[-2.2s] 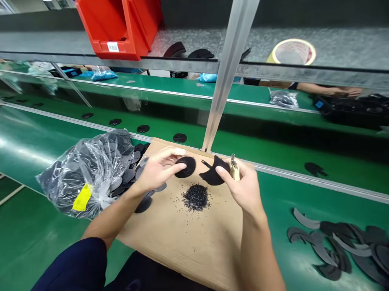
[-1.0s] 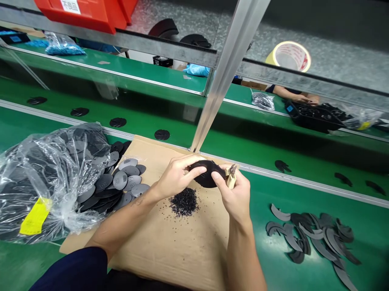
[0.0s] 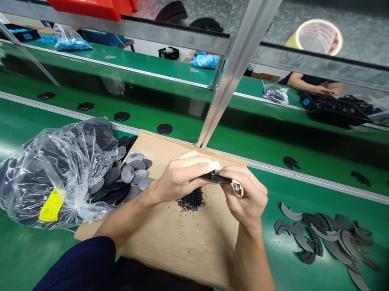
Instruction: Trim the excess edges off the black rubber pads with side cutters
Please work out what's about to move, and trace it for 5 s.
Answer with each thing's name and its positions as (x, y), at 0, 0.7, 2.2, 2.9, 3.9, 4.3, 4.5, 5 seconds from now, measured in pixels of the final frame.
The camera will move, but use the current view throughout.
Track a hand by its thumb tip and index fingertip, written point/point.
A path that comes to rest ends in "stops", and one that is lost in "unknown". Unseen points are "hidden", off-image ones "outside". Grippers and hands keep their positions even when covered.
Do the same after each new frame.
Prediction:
side cutters with cream handles: (237, 188) (240, 197) (224, 182) (222, 190) (233, 181) (226, 179) stops
round black rubber pad: (210, 178) (213, 187) (205, 179) (199, 184) (210, 181) (210, 180) (210, 181) (214, 179)
curved black notched piece: (219, 179) (223, 188) (212, 181) (205, 187) (219, 186) (220, 184) (220, 185) (223, 182)
left hand: (217, 177)/(222, 172) (218, 187)/(227, 176) (215, 186)/(218, 178) (207, 191)/(207, 185) (207, 177)/(218, 174) (209, 179)/(218, 174) (209, 180)/(220, 175) (212, 181)/(223, 176)
right hand: (219, 177)/(216, 176) (224, 183)/(218, 183) (224, 174)/(220, 180) (219, 186)/(217, 191) (233, 172)/(227, 175) (227, 170)/(221, 172) (227, 170)/(221, 171) (230, 169)/(223, 170)

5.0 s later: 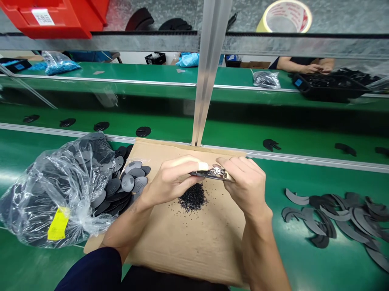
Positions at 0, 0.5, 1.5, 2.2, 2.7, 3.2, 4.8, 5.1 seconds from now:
side cutters with cream handles: (221, 172) (225, 175) (233, 183) (252, 183) (266, 189) (256, 195) (236, 196) (248, 186)
round black rubber pad: (205, 174) (202, 176) (206, 176) (169, 136) (175, 133) (176, 137) (161, 134) (161, 134)
curved black notched piece: (213, 175) (213, 180) (213, 177) (173, 135) (178, 132) (178, 137) (162, 133) (162, 133)
curved black notched piece: (271, 145) (271, 145) (271, 145) (271, 145) (271, 145) (271, 145) (209, 208) (211, 183)
left hand: (204, 176)/(213, 169) (199, 174)/(210, 170) (214, 180)/(219, 174) (171, 133)/(170, 136) (175, 133)/(173, 129) (180, 136)/(178, 132) unknown
right hand: (222, 162)/(216, 164) (231, 165)/(219, 169) (228, 175)/(222, 181) (253, 178)/(243, 182) (259, 181)/(251, 184) (250, 189)/(244, 190) (208, 211)/(217, 186) (213, 178)/(219, 179)

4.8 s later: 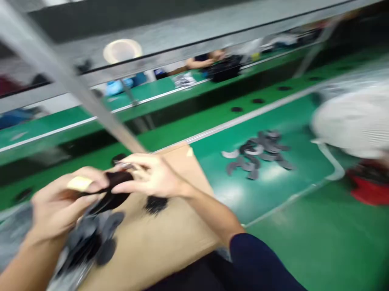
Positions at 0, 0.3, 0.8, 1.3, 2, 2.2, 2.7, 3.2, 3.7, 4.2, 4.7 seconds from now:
side cutters with cream handles: (137, 170) (132, 159) (140, 153) (134, 150) (135, 153) (138, 152) (137, 153) (136, 154) (134, 159) (133, 163) (137, 166)
curved black notched piece: (113, 188) (126, 169) (132, 164) (131, 154) (132, 162) (132, 160) (133, 161) (131, 161) (126, 163) (126, 165) (127, 167)
round black rubber pad: (115, 220) (115, 220) (115, 202) (133, 159) (127, 167) (128, 165) (127, 165) (127, 166) (123, 166) (125, 169) (127, 170)
right hand: (108, 189)/(114, 170) (111, 167)/(115, 165) (118, 159)/(126, 160) (120, 154)/(121, 154) (119, 159)/(126, 160) (122, 157)/(128, 158) (120, 157)/(127, 158) (120, 159)/(125, 159) (122, 163)/(118, 162) (127, 164)/(116, 167) (130, 163)/(121, 168)

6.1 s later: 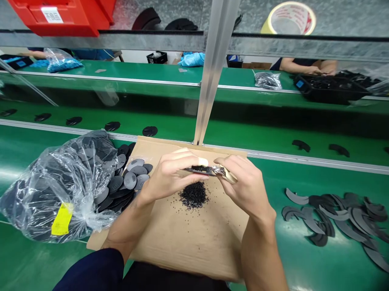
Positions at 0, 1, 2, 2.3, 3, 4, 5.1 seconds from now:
side cutters with cream handles: (224, 172) (221, 176) (226, 178) (230, 185) (220, 171) (235, 175) (247, 182)
curved black notched piece: (205, 171) (201, 174) (206, 167) (210, 169) (215, 176) (210, 166) (183, 139)
round black rubber pad: (198, 170) (195, 173) (200, 165) (204, 168) (204, 174) (199, 166) (178, 140)
left hand: (209, 179)/(208, 168) (206, 180)/(207, 170) (205, 168)/(205, 160) (198, 164)/(207, 163) (204, 174)/(210, 168) (203, 165)/(202, 166) (183, 135)/(185, 135)
right hand: (219, 167)/(214, 167) (227, 172)/(217, 176) (218, 168)/(214, 174) (219, 173)/(213, 178) (222, 161)/(215, 166) (213, 173)/(214, 167) (230, 172)/(227, 175)

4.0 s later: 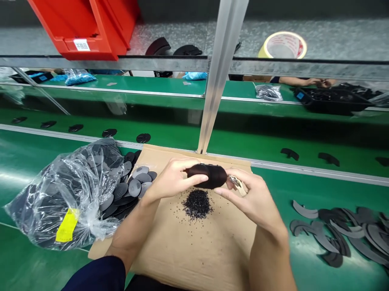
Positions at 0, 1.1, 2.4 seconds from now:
side cutters with cream handles: (238, 185) (249, 193) (239, 202)
curved black notched piece: (214, 175) (188, 149) (176, 160)
round black rubber pad: (203, 175) (183, 150) (175, 161)
left hand: (206, 175)/(205, 176) (187, 145)/(189, 145) (199, 266)/(205, 228)
right hand: (216, 183)/(217, 176) (232, 182)/(229, 185) (220, 189)/(218, 192)

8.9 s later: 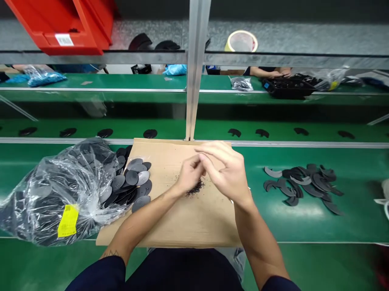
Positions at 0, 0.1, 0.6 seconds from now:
left hand: (205, 152)/(205, 165) (201, 145)/(205, 157) (202, 142)/(204, 153)
right hand: (200, 154)/(188, 151) (207, 149)/(199, 143) (206, 144)/(200, 142)

